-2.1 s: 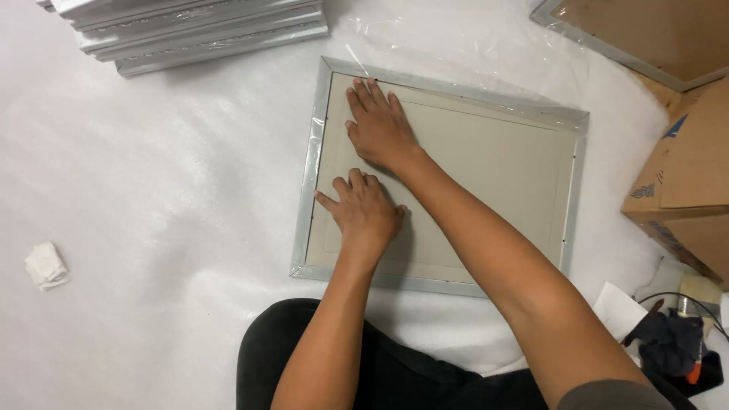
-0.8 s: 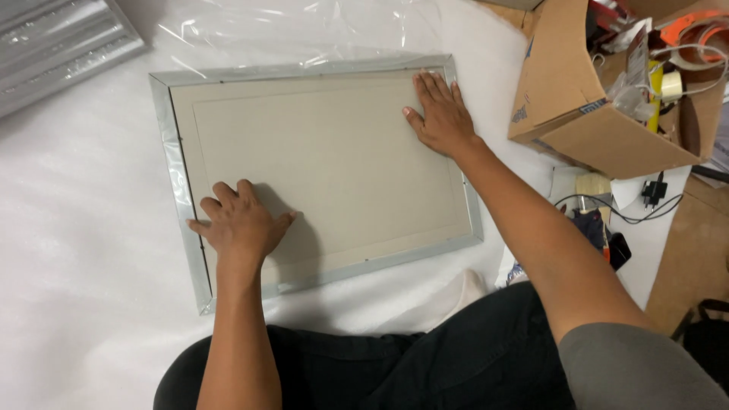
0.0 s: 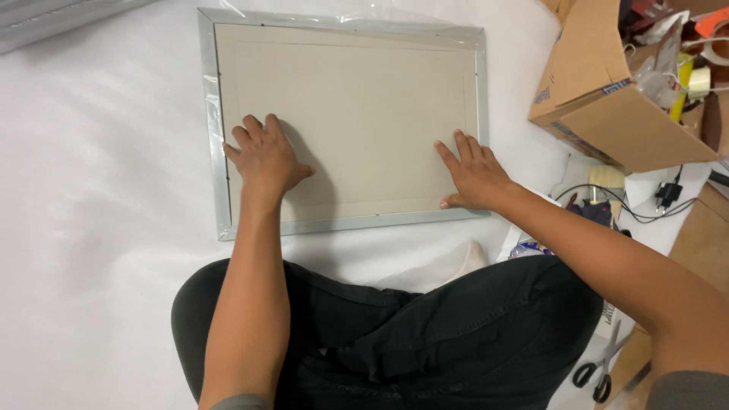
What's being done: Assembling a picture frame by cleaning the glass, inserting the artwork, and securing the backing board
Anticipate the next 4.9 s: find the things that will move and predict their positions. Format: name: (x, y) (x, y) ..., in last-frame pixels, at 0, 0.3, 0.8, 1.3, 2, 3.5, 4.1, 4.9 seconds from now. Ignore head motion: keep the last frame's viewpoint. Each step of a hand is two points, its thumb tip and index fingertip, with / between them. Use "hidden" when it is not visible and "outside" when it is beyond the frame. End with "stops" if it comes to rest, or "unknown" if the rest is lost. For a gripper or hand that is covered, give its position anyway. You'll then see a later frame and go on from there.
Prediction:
clear plastic film: (353, 9) (353, 9) (353, 9) outside (339, 78) (339, 114) (351, 127) (353, 135)
left hand: (312, 173)/(271, 129) (328, 176)/(288, 114) (331, 130)/(285, 85) (334, 120)/(299, 84) (332, 151)/(341, 92) (269, 119)/(270, 123) (280, 179)/(240, 147) (336, 214)/(338, 192)
right hand: (443, 205)/(440, 143) (447, 202)/(438, 139) (393, 0)/outside outside (396, 145)/(394, 135) (419, 188)/(421, 180) (452, 180)/(444, 165) (443, 199)/(442, 171)

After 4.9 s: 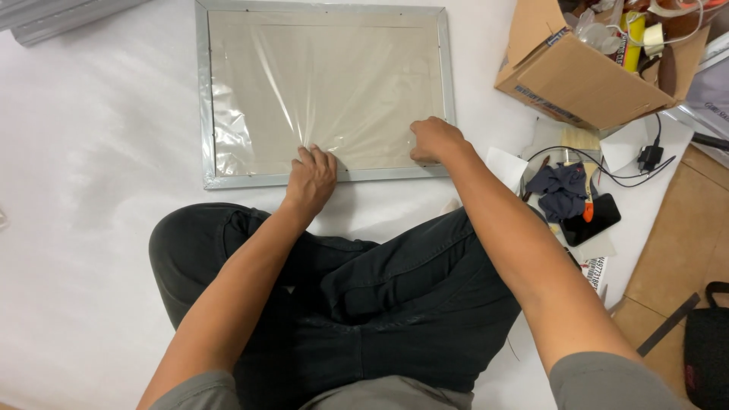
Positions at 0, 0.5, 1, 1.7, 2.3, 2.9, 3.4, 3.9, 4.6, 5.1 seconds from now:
silver picture frame: (327, 93) (328, 80) (333, 12) (326, 81) (313, 89) stops
clear plastic film: (327, 97) (327, 86) (381, 12) (327, 84) (308, 93) (308, 93) (308, 93) (308, 93) (308, 93) hidden
brown backing board: outside outside outside outside outside outside outside outside outside (285, 42)
left hand: (321, 175)/(322, 155) (319, 162)/(323, 143) (308, 49)/(309, 43) (316, 159)/(319, 146) (314, 180)/(285, 143) (80, 238)/(12, 249) unknown
right hand: (416, 155)/(416, 132) (386, 181)/(371, 123) (443, 70)/(458, 24) (422, 108)/(425, 76) (399, 160)/(396, 139) (395, 162)/(392, 138) (377, 160)/(375, 133) (381, 155)/(378, 132) (369, 118)/outside (500, 51)/(500, 22)

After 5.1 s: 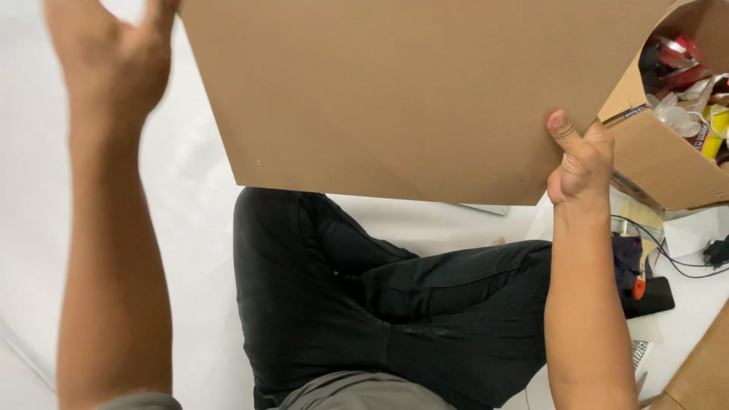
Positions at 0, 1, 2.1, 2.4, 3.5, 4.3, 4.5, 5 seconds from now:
brown backing board: (404, 80) (414, 160) (376, 72) (414, 120) (505, 93) (406, 87) (407, 88) (416, 94)
left hand: (201, 0)/outside (302, 124)/(304, 124) (310, 139)/(311, 120) (297, 79)/(307, 71) (363, 116)/(365, 104) (307, 75)/(302, 71) (312, 78)/(305, 74) (327, 89)/(321, 80)
right hand: (558, 114)/(561, 96) (520, 322)/(523, 184) (551, 130)/(614, 87) (625, 92)/(674, 57) (642, 188)/(624, 187) (493, 137)/(504, 149) (489, 135)/(507, 132) (492, 140)/(510, 135)

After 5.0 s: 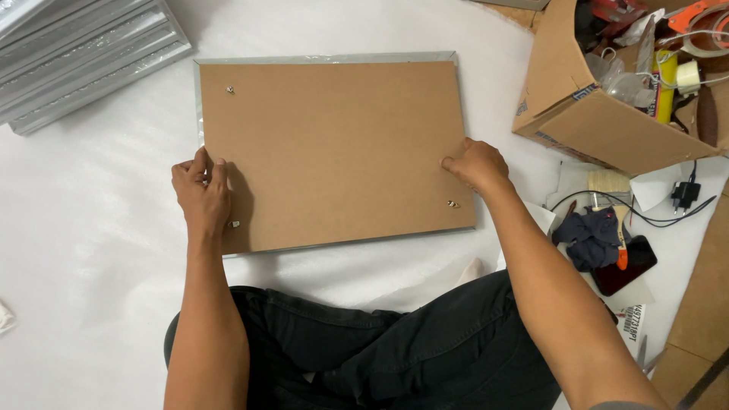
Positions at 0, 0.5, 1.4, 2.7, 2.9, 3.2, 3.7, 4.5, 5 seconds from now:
brown backing board: (338, 153) (337, 154) (336, 151) (335, 146) (333, 148) (332, 151) (340, 144) (333, 137) (331, 138)
left hand: (221, 163)/(209, 149) (220, 163)/(209, 149) (226, 167)/(205, 152) (220, 172)/(204, 144) (221, 174)/(202, 147) (295, 208)/(264, 156) (345, 228)/(354, 201) (415, 203)/(414, 178) (413, 203)/(414, 187)
right hand: (447, 166)/(466, 147) (444, 165)/(463, 148) (439, 164)/(460, 145) (438, 172)/(460, 144) (436, 173)/(460, 143) (430, 196)/(449, 150) (442, 217)/(426, 180) (472, 182)/(467, 184) (441, 215)/(431, 222)

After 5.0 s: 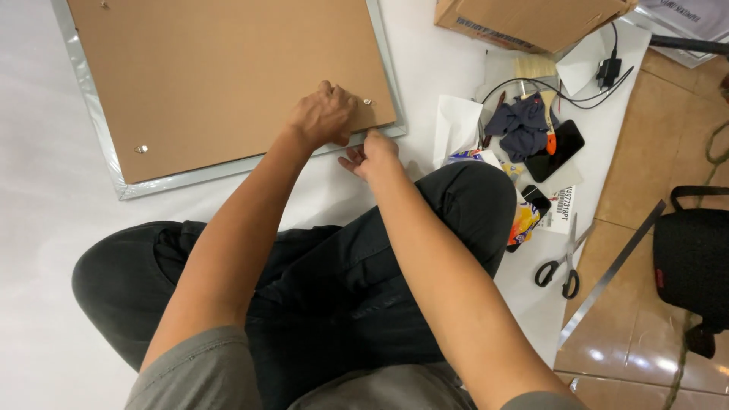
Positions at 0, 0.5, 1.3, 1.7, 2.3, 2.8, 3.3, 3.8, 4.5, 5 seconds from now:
brown backing board: (230, 59) (227, 60) (229, 59) (214, 56) (229, 51) (233, 54) (234, 55) (233, 53) (233, 55) (211, 61)
left hand: (342, 126)/(340, 107) (339, 131)/(337, 109) (340, 124)/(340, 106) (330, 123)/(333, 96) (330, 127)/(339, 90) (327, 121)/(339, 96) (332, 126)/(339, 96) (336, 141)/(345, 97) (244, 163)/(236, 109) (237, 142)/(247, 121)
right hand: (374, 135)/(366, 145) (374, 129)/(365, 145) (380, 123)/(381, 140) (371, 36)/(364, 40) (380, 72)/(395, 78) (381, 67)/(394, 82) (385, 68)/(393, 80) (377, 85)/(394, 79) (309, 99)/(319, 111) (265, 155)/(262, 176)

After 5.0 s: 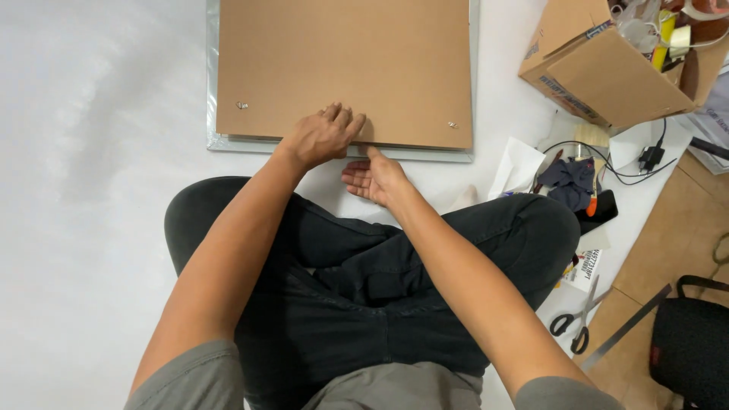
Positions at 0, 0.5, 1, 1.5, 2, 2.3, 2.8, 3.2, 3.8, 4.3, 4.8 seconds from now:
brown backing board: (344, 52) (342, 59) (341, 55) (339, 51) (339, 51) (339, 51) (332, 49) (330, 47) (331, 51) (337, 47) (337, 47)
left hand: (343, 128)/(358, 112) (341, 130)/(358, 113) (335, 128)/(345, 120) (327, 134)/(335, 95) (326, 131)/(330, 100) (406, 135)/(409, 97) (421, 124)/(438, 105) (417, 121)/(430, 107) (417, 121)/(427, 111) (421, 138)/(423, 117) (263, 116)/(239, 58)
right hand: (364, 146)/(351, 165) (360, 142)/(349, 159) (362, 157)/(358, 170) (465, 141)/(462, 123) (460, 126)/(462, 109) (461, 128)/(468, 121) (447, 139)/(437, 157) (441, 135)/(431, 153) (441, 136)/(437, 151) (473, 133)/(469, 125) (464, 148)/(460, 136)

